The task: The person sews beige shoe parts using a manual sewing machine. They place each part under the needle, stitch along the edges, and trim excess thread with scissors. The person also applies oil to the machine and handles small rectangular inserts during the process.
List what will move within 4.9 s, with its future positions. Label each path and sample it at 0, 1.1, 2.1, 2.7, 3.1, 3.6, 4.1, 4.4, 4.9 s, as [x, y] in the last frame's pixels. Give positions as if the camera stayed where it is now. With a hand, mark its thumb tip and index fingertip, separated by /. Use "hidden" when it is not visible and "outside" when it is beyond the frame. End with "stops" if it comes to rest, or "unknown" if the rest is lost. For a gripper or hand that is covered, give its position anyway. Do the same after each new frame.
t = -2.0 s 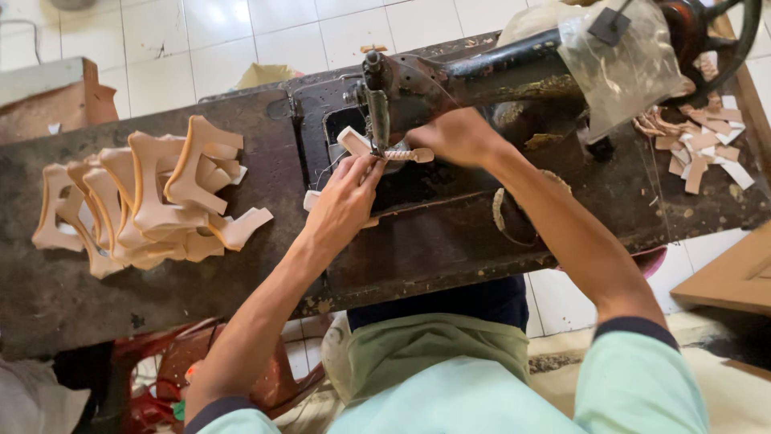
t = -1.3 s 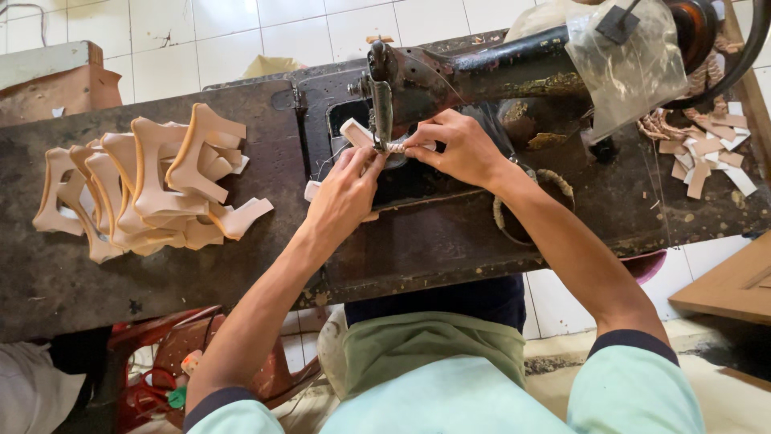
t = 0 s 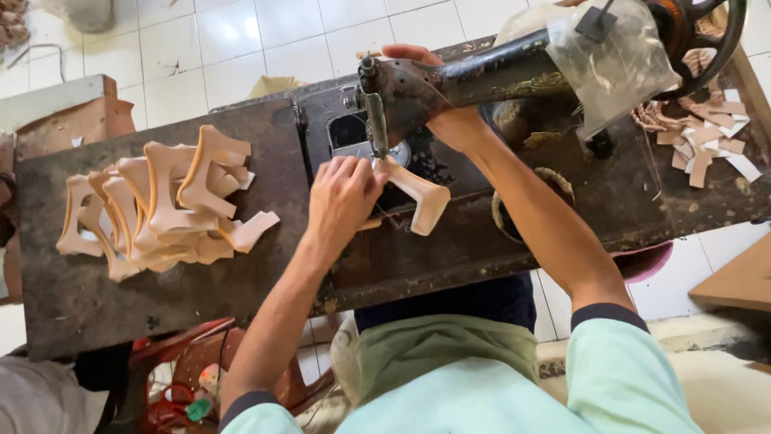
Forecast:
scissors with wrapped handles: [524, 195] [524, 195] [524, 195] [524, 195] [521, 237] [493, 268] [500, 271] [505, 271] [507, 269]
tan rectangular insert strip: hidden hidden [695, 165] [464, 237] [436, 187] [470, 195] [480, 201] stops
left hand: [381, 176]/[367, 169] [388, 183]/[389, 170] [387, 182]/[383, 170] [458, 241]/[460, 227] [421, 197]/[420, 195] [456, 210]/[459, 205] [467, 215]/[469, 210] [468, 214]/[470, 209] [471, 209]/[477, 205]
right hand: [398, 106]/[393, 60] [631, 175]/[625, 184] [699, 206]/[698, 162] [484, 236]/[499, 212] [498, 260]/[510, 237] [473, 279]/[476, 270] [478, 278]/[485, 278] [483, 273]/[490, 282] [484, 271]/[489, 279]

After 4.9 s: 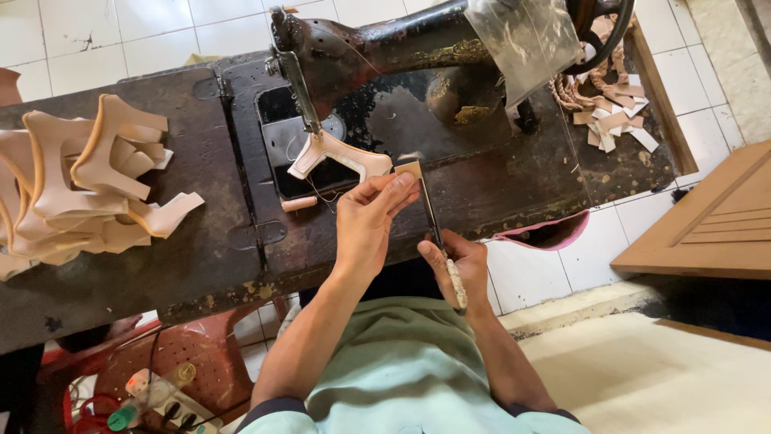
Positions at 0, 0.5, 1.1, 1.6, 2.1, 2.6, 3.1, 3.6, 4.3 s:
beige shoe upper with braided strap: [341, 152] [341, 152] [347, 160] [352, 164] [359, 171] [356, 167] [354, 163] [345, 161] [343, 165]
scissors with wrapped handles: [441, 241] [445, 150] [438, 137] stops
tan rectangular insert strip: [407, 170] [378, 188] [335, 145] [326, 146] [327, 147] [327, 144] [328, 142] hidden hidden
left hand: [402, 181]/[409, 177] [367, 194]/[365, 191] [319, 165]/[318, 152] [323, 170]/[318, 158] [322, 178]/[318, 171] [316, 177]/[318, 142] [310, 178]/[316, 140] [312, 200]/[317, 142] [312, 206]/[317, 141]
right hand: [419, 244]/[425, 253] [452, 169]/[466, 139] [356, 142]/[356, 137] [333, 142]/[348, 140] [328, 139]/[350, 139] [331, 134]/[345, 138] [337, 128]/[342, 132] unknown

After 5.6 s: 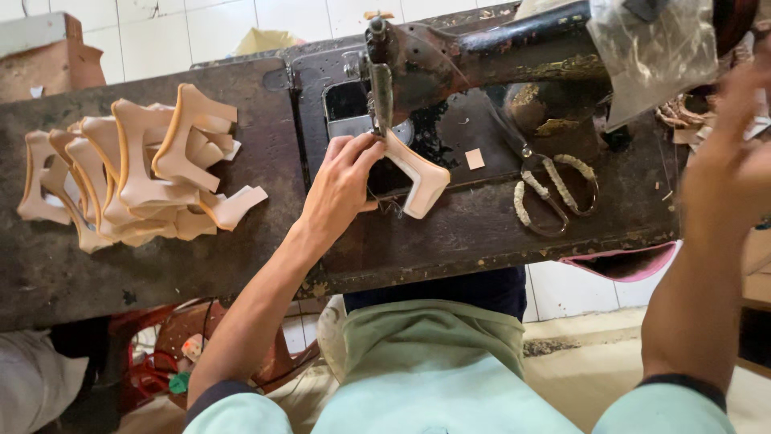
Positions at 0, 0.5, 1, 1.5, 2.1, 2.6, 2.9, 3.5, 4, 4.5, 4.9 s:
beige shoe upper with braided strap: [408, 162] [411, 151] [412, 147] [410, 127] [398, 142] [395, 138] [395, 138] [397, 135] [359, 101] [345, 106] [342, 106]
black sewing machine handwheel: [735, 22] [743, 20] [750, 19] [758, 17] [758, 17] [744, 3] [725, 12] outside [750, 30] stops
left hand: [373, 207]/[382, 143] [368, 160]/[380, 138] [368, 156]/[380, 137] [392, 162]/[381, 153] [371, 144]/[362, 125] [370, 135]/[363, 119] [368, 133]/[364, 122] [368, 133]/[369, 119] [385, 150]/[370, 146] [383, 155]/[367, 118] [380, 152]/[366, 119]

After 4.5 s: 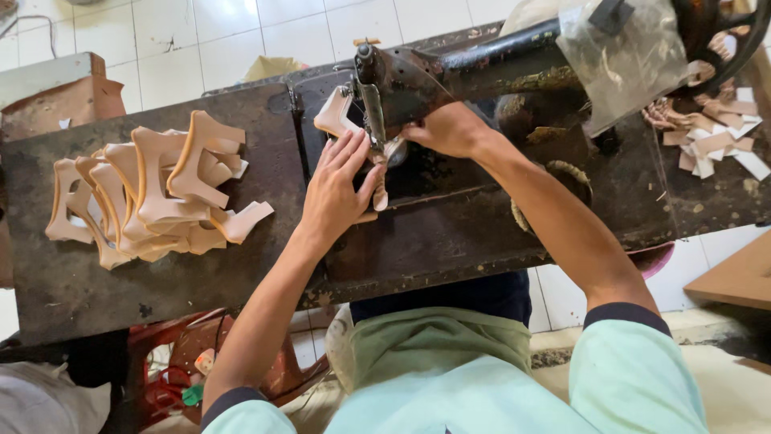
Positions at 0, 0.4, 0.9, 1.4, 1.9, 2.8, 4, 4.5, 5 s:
beige shoe upper with braided strap: [345, 125] [342, 125] [339, 118] [336, 118] [333, 125] [361, 146] [409, 174] [407, 173] [408, 163]
black sewing machine handwheel: [720, 29] [720, 29] [720, 29] [720, 29] [720, 29] [720, 29] [720, 29] [693, 49] [682, 28]
left hand: [381, 170]/[366, 136] [379, 166]/[364, 136] [376, 158]/[364, 131] [375, 161]/[366, 133] [377, 161]/[361, 135] [368, 183]/[379, 156] [383, 166]/[362, 149] [378, 159]/[357, 144] [372, 160]/[351, 153]
right hand: [406, 133]/[412, 126] [404, 136]/[419, 136] [404, 122]/[401, 105] [396, 122]/[394, 91] [415, 113]/[403, 73] [413, 117]/[411, 110] [423, 141]/[420, 138] [695, 62]/[690, 56] [685, 23]/[683, 16]

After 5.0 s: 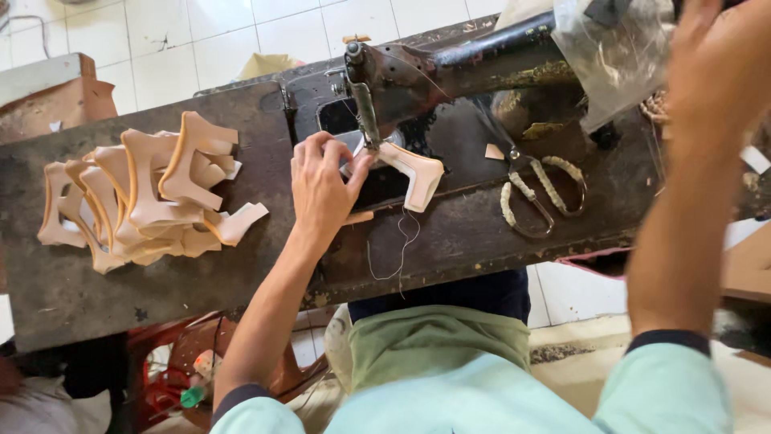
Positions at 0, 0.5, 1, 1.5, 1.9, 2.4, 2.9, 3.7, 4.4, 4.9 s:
beige shoe upper with braided strap: [404, 160] [400, 155] [343, 183] [332, 163] [311, 165] [307, 160] [321, 154] [323, 151] [329, 136] [328, 130]
white rectangular insert: hidden hidden hidden hidden hidden [437, 247] [382, 155] [377, 154] [381, 147] [383, 146]
black sewing machine handwheel: [681, 18] [718, 2] outside [721, 5] [721, 5] [721, 5] [721, 5] [721, 5] outside [716, 39]
left hand: [367, 158]/[346, 152] [366, 153]/[349, 157] [311, 187]/[304, 196] [299, 166]/[284, 174] [373, 179]/[358, 165] [378, 180]/[369, 167] [378, 183]/[371, 170] [380, 183]/[372, 175] [373, 174]/[381, 146] [371, 172]/[378, 150]
right hand: [684, 13]/[682, 5] [392, 65]/[379, 52] outside [547, 132]/[545, 124] [462, 182]/[468, 167] [477, 258]/[480, 260] [394, 152]/[395, 148] [390, 150]/[409, 143] outside [723, 35]/[752, 16]

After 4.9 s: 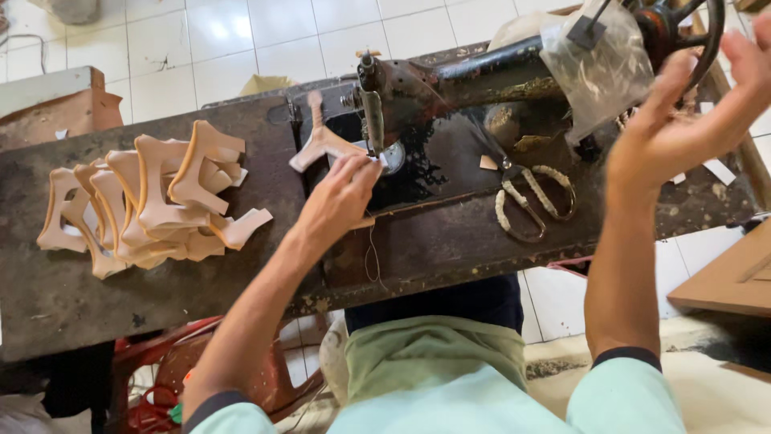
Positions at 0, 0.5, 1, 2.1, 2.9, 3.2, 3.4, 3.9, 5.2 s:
beige shoe upper with braided strap: [331, 143] [342, 122] [320, 151] [368, 201] [386, 152] [385, 152] [380, 157] [331, 149] [322, 154]
left hand: [371, 183]/[377, 163] [358, 176]/[362, 166] [373, 184]/[370, 170] [365, 180]/[359, 157] [372, 183]/[358, 173] [360, 169]/[363, 146] [361, 170]/[362, 150] [376, 195]/[366, 174] [378, 181]/[356, 159]
right hand: [679, 64]/[701, 49] [402, 95]/[395, 70] [412, 138]/[405, 130] [407, 132]/[395, 128] [425, 131]/[425, 129] [410, 125]/[412, 105] [402, 134]/[412, 146] [400, 133]/[401, 139] [422, 152]/[413, 133]

